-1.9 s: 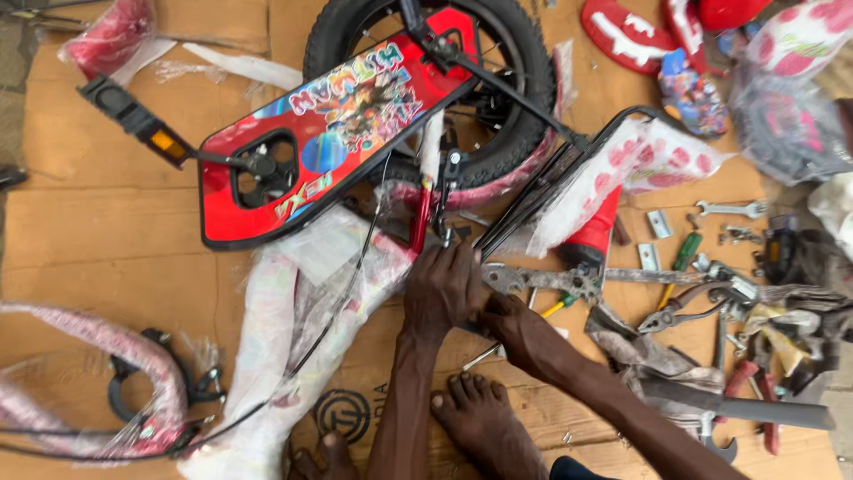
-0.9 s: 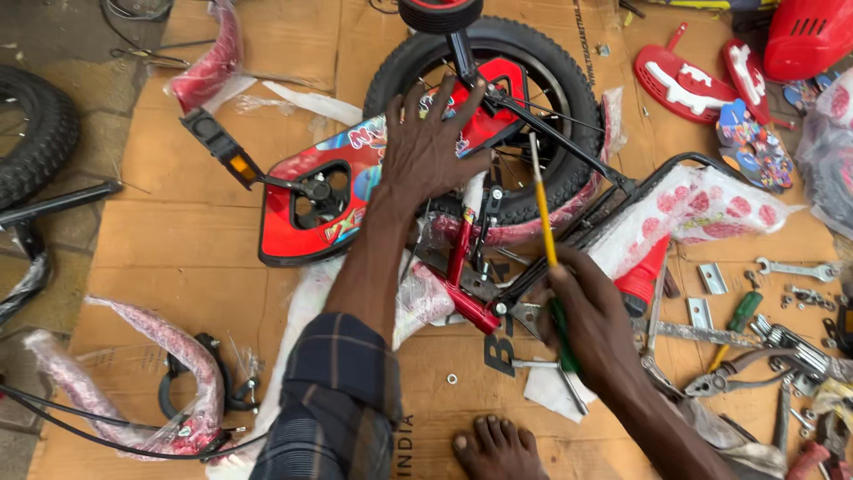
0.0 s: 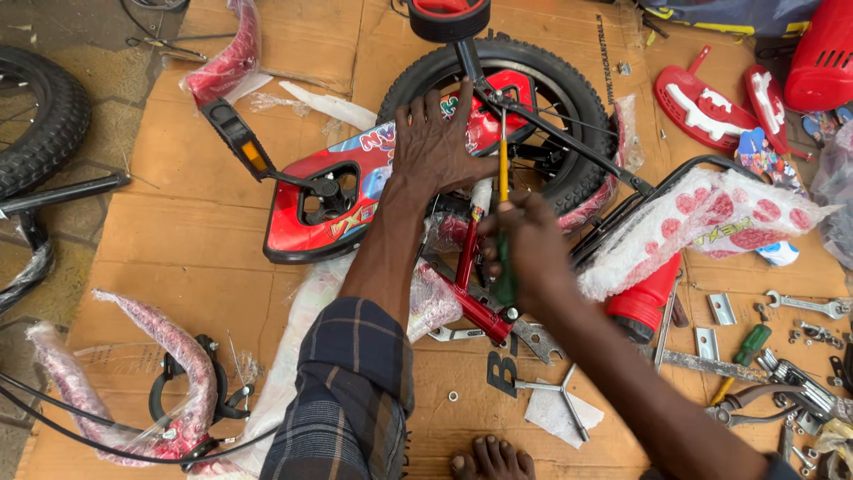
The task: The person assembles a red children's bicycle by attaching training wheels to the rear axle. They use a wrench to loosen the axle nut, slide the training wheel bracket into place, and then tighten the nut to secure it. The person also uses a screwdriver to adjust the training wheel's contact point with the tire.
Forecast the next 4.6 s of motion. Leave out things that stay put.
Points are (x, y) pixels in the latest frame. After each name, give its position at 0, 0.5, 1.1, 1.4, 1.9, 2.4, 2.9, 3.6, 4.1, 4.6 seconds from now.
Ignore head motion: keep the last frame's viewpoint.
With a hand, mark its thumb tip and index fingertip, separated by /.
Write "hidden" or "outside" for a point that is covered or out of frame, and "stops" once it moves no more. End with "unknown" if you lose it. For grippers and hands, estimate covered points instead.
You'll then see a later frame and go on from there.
red children's bicycle with training wheels: (460, 220) (465, 209) (466, 198) (465, 211) (472, 206) (466, 194) (461, 196) (465, 195) (462, 198) (462, 202)
long yellow screwdriver with green handle: (504, 200) (528, 193) (492, 193) (458, 189) (595, 124) (618, 127) (599, 96) (579, 84) (580, 84) (543, 57)
left hand: (509, 168)/(461, 79) (462, 123)/(453, 90) (457, 111)/(449, 97) (472, 117)/(451, 102) (471, 118)/(452, 85) (497, 136)/(449, 85) (499, 135)/(448, 88) (527, 129)/(454, 90) stops
right hand: (505, 207)/(501, 204) (529, 208)/(537, 206) (487, 202)/(497, 203) (448, 189)/(466, 179) (541, 139)/(540, 138) (638, 147)/(628, 127) (618, 99)/(602, 89) (583, 90)/(573, 81) (587, 89)/(574, 85) (571, 65)/(531, 77)

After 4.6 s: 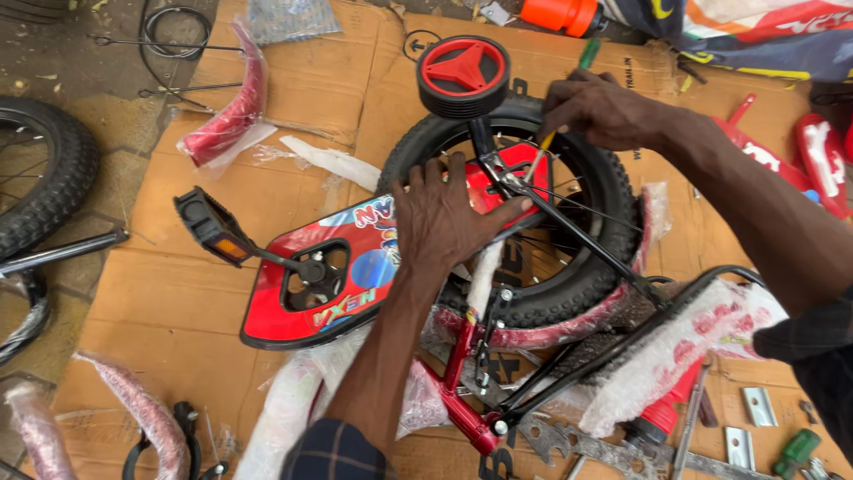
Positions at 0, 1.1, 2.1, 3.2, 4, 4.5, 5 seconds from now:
red children's bicycle with training wheels: (460, 287) (455, 283) (456, 290) (453, 287) (448, 289) (444, 297) (457, 276)
long yellow screwdriver with green handle: (553, 127) (573, 150) (633, 103) (514, 299) (433, 260) (418, 269) (429, 284)
left hand: (527, 209)/(457, 160) (520, 205)/(459, 160) (521, 211)/(458, 158) (508, 203)/(462, 157) (475, 190)/(467, 162) (398, 287)/(378, 305) (425, 315)/(404, 316)
right hand: (585, 131)/(542, 143) (571, 159)/(554, 151) (635, 123)/(632, 118) (512, 243)/(492, 254) (479, 210)/(465, 213) (483, 223)/(478, 225) (545, 194)/(556, 187)

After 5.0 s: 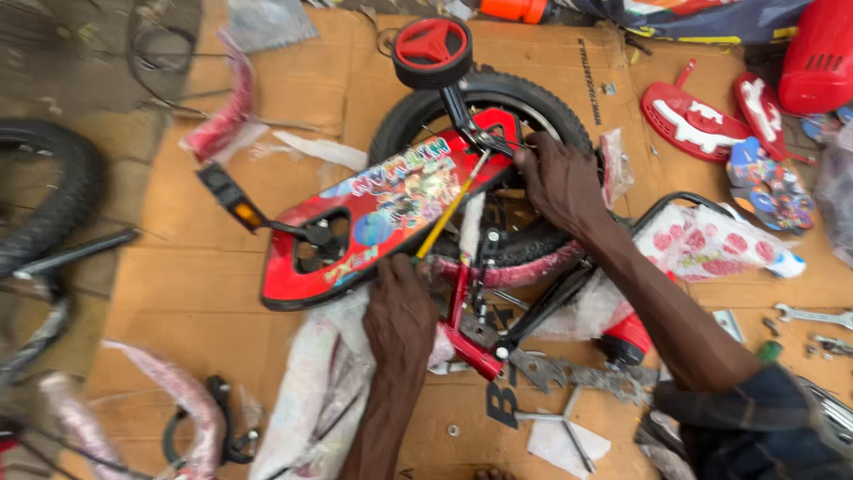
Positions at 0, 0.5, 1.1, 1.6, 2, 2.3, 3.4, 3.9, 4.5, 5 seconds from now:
red children's bicycle with training wheels: (453, 240) (455, 221) (451, 238) (444, 247) (444, 247) (436, 263) (425, 153) (363, 117) (356, 100) (347, 107)
long yellow screwdriver with green handle: (429, 244) (467, 224) (361, 243) (537, 375) (644, 455) (644, 455) (644, 455) hidden hidden hidden
left hand: (428, 270)/(410, 273) (469, 241)/(447, 253) (342, 266)/(359, 270) (464, 356)/(437, 395) (402, 358)/(423, 352) (310, 409)/(312, 385) (132, 247)/(162, 232) (135, 137)/(176, 159) outside outside
right hand: (524, 156)/(534, 152) (527, 160)/(534, 135) (554, 159)/(529, 149) (659, 364)/(649, 355) (784, 288)/(785, 282) (777, 262)/(762, 252) (818, 227)/(801, 207) (824, 77)/(797, 56) outside outside

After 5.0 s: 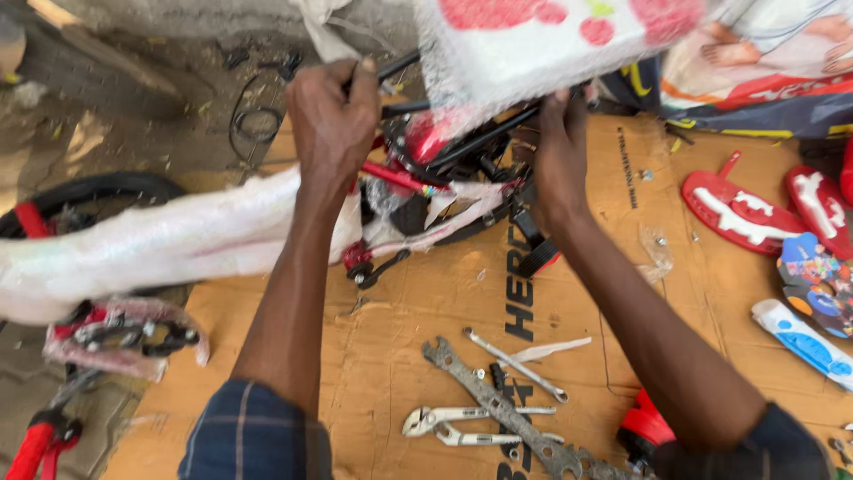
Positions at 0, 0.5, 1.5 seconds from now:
left hand: (357, 67)/(367, 103) (359, 63)/(376, 100) (418, 96)/(384, 75)
right hand: (564, 92)/(563, 91) outside/(560, 35) (571, 46)/(562, 71)

